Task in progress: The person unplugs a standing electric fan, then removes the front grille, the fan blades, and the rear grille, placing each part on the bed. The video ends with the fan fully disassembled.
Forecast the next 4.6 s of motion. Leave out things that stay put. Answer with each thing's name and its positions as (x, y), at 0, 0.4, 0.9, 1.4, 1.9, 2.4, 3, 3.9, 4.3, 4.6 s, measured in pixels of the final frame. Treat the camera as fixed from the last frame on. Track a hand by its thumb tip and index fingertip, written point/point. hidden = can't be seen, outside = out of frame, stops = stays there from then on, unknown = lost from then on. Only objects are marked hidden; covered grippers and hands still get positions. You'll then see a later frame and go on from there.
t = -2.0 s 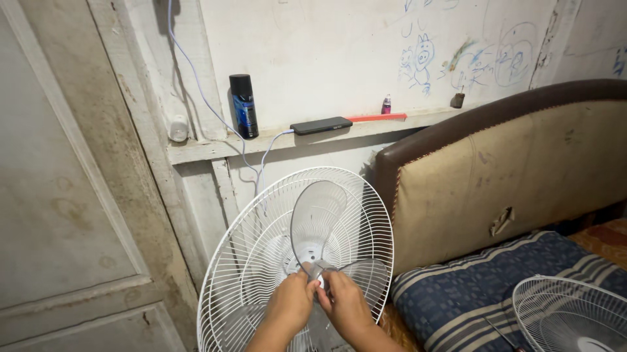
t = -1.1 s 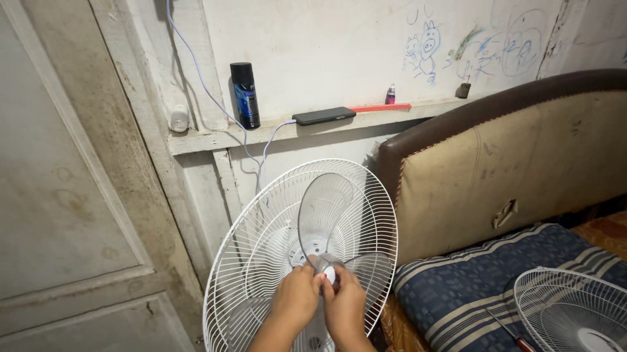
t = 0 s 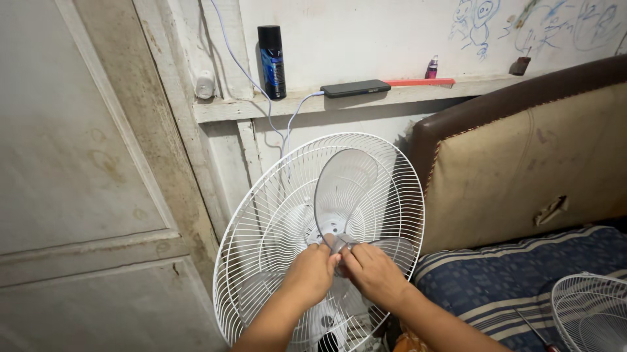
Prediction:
right hand: (346, 270)/(343, 251) (349, 271)/(346, 249) (348, 269)/(346, 250) (344, 257)/(355, 255) (340, 252)/(355, 266) (338, 257)/(360, 264) (344, 265)/(356, 251) (364, 261)/(365, 259) (355, 281)/(353, 259) (357, 279)/(352, 257)

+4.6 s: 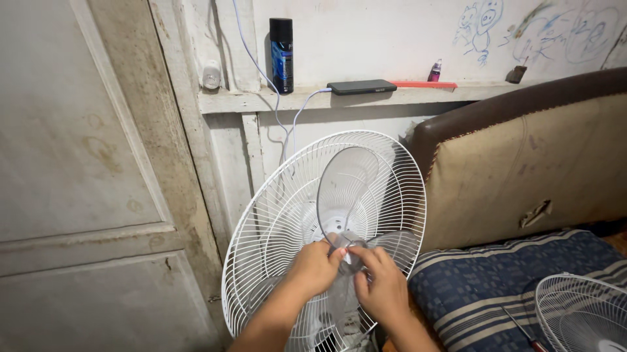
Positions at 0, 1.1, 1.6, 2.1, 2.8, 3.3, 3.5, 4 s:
small white blade cap: (348, 255) (349, 254) (351, 256) (350, 256) (357, 259) (379, 256) (418, 262) outside
left hand: (345, 251)/(331, 256) (343, 250)/(331, 241) (343, 252)/(332, 249) (343, 251)/(331, 242) (343, 251)/(332, 241) (358, 266)/(345, 260) (409, 266)/(402, 253) (525, 313)/(522, 311)
right hand: (363, 270)/(359, 249) (361, 272)/(360, 252) (363, 277)/(360, 253) (361, 274)/(361, 254) (354, 266)/(361, 251) (380, 257)/(385, 251) (422, 261)/(429, 254) outside/(614, 348)

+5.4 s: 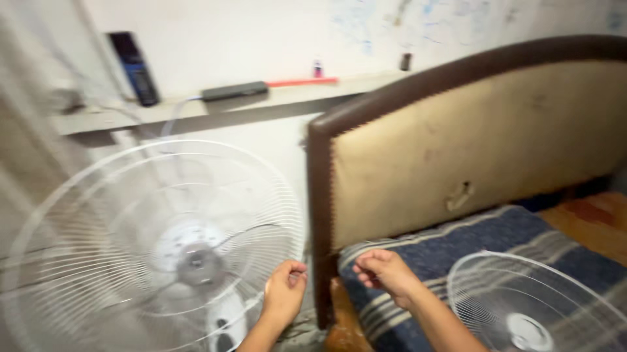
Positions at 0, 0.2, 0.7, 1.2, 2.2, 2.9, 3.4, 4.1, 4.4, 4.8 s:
translucent grey fan blades: (199, 265) (199, 265) (198, 259) (197, 263) (261, 281) (510, 303) (525, 311) (532, 326) (523, 320) (539, 318)
left hand: (303, 276)/(302, 270) (233, 278)/(232, 272) (184, 280)/(169, 257) (193, 275)/(180, 276) (259, 276)/(252, 279) (415, 283)/(406, 260) (431, 275)/(428, 255) (420, 254)/(415, 238) (415, 258)/(410, 242) (361, 251)/(354, 235)
right hand: (361, 261)/(360, 265) (279, 256)/(281, 258) (195, 271)/(208, 235) (204, 265)/(213, 240) (274, 266)/(287, 260) (510, 311)/(512, 323) (530, 336)/(532, 339) (522, 338)/(528, 338) (517, 331)/(527, 326) (425, 250)/(420, 244)

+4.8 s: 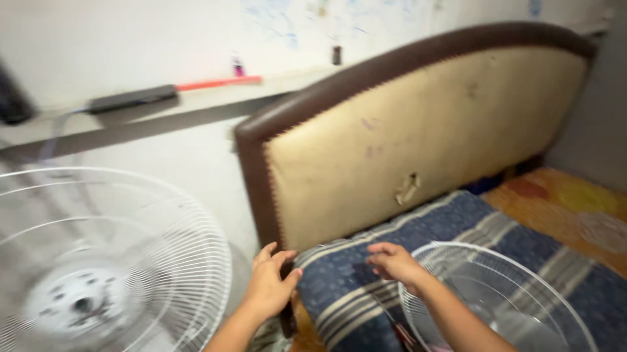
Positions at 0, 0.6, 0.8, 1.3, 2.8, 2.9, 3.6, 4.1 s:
white plastic ring nut: (83, 304) (83, 304) (83, 304) (108, 295) (73, 308) (82, 304) (91, 305) (104, 299)
white rear fan grille: (83, 291) (83, 291) (83, 291) (37, 311) (52, 306) (55, 305) (50, 308) (49, 309)
left hand: (299, 272)/(292, 254) (79, 336)/(85, 322) outside outside outside outside outside outside
right hand: (373, 258)/(369, 252) (139, 299)/(138, 292) (97, 296)/(120, 289) (96, 287)/(141, 279) (73, 307)/(117, 273) (77, 296)/(126, 277) (130, 254)/(131, 277) (146, 255)/(140, 274)

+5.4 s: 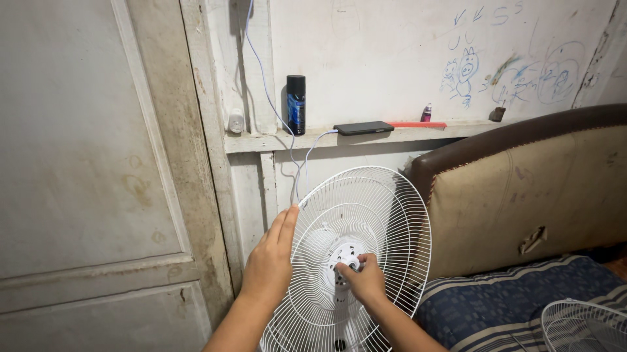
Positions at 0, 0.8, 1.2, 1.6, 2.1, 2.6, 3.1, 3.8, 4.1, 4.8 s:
right hand: (338, 267)/(359, 260) (334, 276)/(362, 254) (343, 286)/(347, 257) (336, 277)/(363, 256) (336, 280)/(351, 250) (332, 272)/(356, 255) (330, 274)/(354, 255) (337, 275)/(361, 250) (339, 283)/(348, 258) (333, 274)/(352, 259)

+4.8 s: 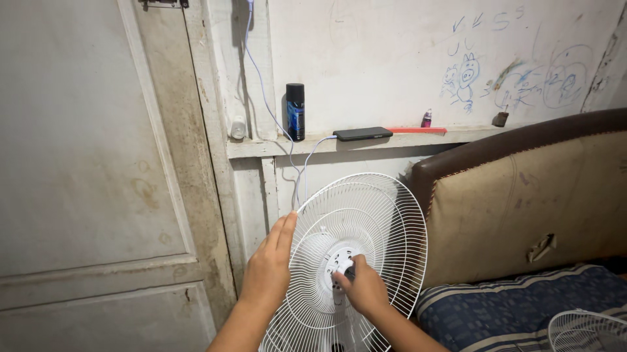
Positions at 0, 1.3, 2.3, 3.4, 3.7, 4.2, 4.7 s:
white plastic ring nut: (347, 271) (478, 299) outside hidden hidden hidden hidden
white rear fan grille: (343, 266) (323, 269) (323, 269) (323, 269) (323, 269) (337, 269) (346, 274)
left hand: (277, 249)/(291, 212) (431, 286)/(428, 276) (516, 331)/(517, 331) (383, 297)/(383, 292) (323, 287)/(321, 279) (263, 280)/(261, 263) (265, 280)/(264, 258)
right hand: (334, 276)/(353, 262) (472, 309)/(492, 294) outside (420, 270)/(415, 271) (394, 237)/(402, 226) (422, 230)/(432, 222) (434, 237)/(434, 237)

